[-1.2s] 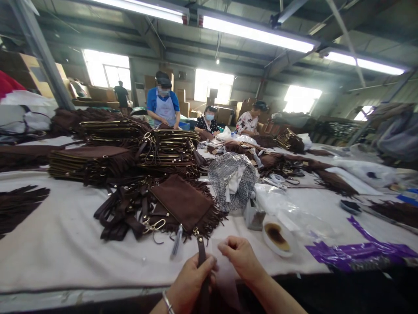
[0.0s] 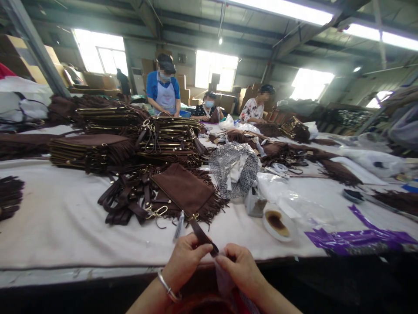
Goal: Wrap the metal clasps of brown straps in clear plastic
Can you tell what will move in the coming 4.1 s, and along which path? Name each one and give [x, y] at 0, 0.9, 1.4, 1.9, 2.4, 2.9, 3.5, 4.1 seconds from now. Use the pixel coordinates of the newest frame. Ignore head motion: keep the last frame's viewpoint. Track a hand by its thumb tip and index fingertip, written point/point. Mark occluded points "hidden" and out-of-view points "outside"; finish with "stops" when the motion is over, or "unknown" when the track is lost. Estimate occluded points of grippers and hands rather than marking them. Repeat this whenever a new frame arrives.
brown strap with metal clasp: [203, 237] [202, 241] [203, 241] [202, 239] [203, 240] [203, 240] [208, 245] [198, 232]
left hand: [212, 246]/[213, 247] [210, 250]/[211, 251] [211, 251]/[214, 251] [211, 245]/[212, 248] [213, 246]/[215, 246] [213, 245]/[214, 245] [219, 257]/[219, 251] [204, 235]/[204, 238]
right hand: [220, 258]/[222, 265] [220, 259]/[227, 268] [225, 260]/[224, 268] [224, 257]/[224, 264] [223, 256]/[224, 264] [222, 258]/[221, 263] [221, 246]/[223, 256] [222, 256]/[227, 265]

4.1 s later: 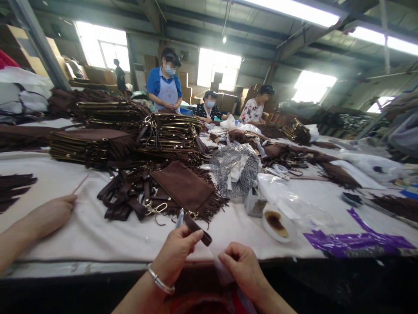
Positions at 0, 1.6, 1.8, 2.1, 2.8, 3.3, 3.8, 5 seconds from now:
brown strap with metal clasp: [198, 230] [210, 245] [213, 248] [217, 253] [207, 250] [210, 252] [213, 252] [201, 259]
clear plastic sleeve: [223, 270] [225, 286] [227, 287] [231, 276] [210, 256] [213, 256] [215, 257] [202, 259]
left hand: [204, 233]/[204, 236] [197, 214]/[203, 224] unknown
right hand: [221, 255]/[226, 263] [222, 266]/[227, 274] [225, 269]/[232, 281] [221, 241]/[223, 255] [200, 223]/[196, 219] [198, 226]/[194, 228] [197, 221]/[194, 219] [194, 222]/[196, 226]

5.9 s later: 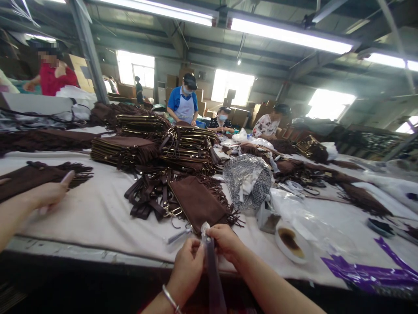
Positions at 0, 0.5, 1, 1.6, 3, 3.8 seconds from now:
brown strap with metal clasp: [213, 270] [208, 274] [219, 266] [213, 270] [204, 258] [208, 257]
clear plastic sleeve: [213, 270] [208, 280] [219, 274] [212, 275] [204, 258] [208, 257]
left hand: [205, 242]/[204, 245] [215, 235]/[216, 250] unknown
right hand: [206, 231]/[208, 236] [209, 232]/[214, 235] [216, 222]/[219, 227] [216, 230]/[219, 237] [213, 222]/[216, 230] [213, 226]/[218, 237]

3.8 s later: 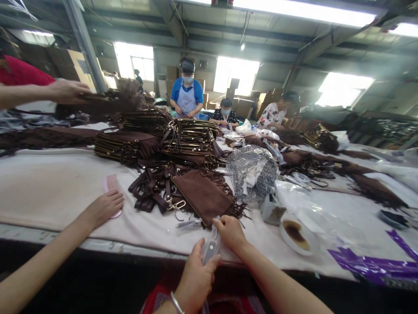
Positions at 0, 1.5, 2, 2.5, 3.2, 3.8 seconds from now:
brown strap with metal clasp: [211, 249] [208, 255] [211, 242] [214, 229] [207, 247] [205, 252]
clear plastic sleeve: [211, 249] [208, 255] [211, 241] [214, 228] [207, 247] [205, 252]
left hand: [219, 253]/[204, 239] [213, 237]/[216, 254] unknown
right hand: [215, 219]/[220, 229] [215, 230]/[212, 231] [207, 220]/[213, 224] [205, 239]/[214, 238] [213, 246]/[206, 245] [206, 255]/[212, 248]

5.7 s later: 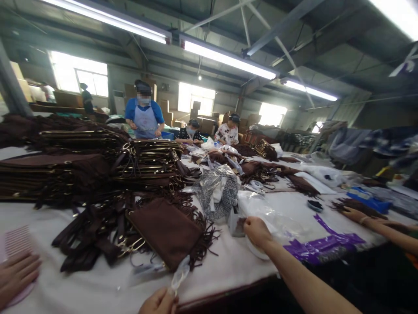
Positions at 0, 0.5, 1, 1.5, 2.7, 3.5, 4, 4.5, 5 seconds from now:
brown strap with metal clasp: hidden [173, 298] [165, 311] [164, 311] outside outside outside outside outside
clear plastic sleeve: hidden [175, 291] [167, 302] [166, 302] [179, 309] outside outside outside [181, 311]
right hand: [248, 226]/[246, 230] [183, 296]/[186, 310] [176, 298]/[178, 303] [178, 302]/[177, 313] outside outside outside [180, 301]/outside [181, 302]/outside

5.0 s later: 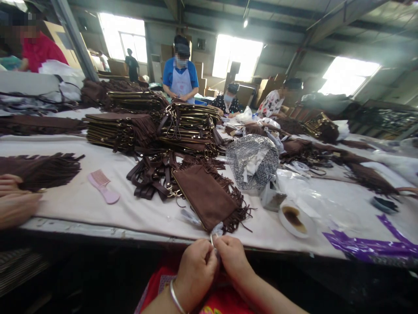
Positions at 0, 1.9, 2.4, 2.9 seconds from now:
brown strap with metal clasp: [214, 251] hidden [214, 267] [218, 252]
clear plastic sleeve: [214, 244] hidden [216, 259] [220, 244]

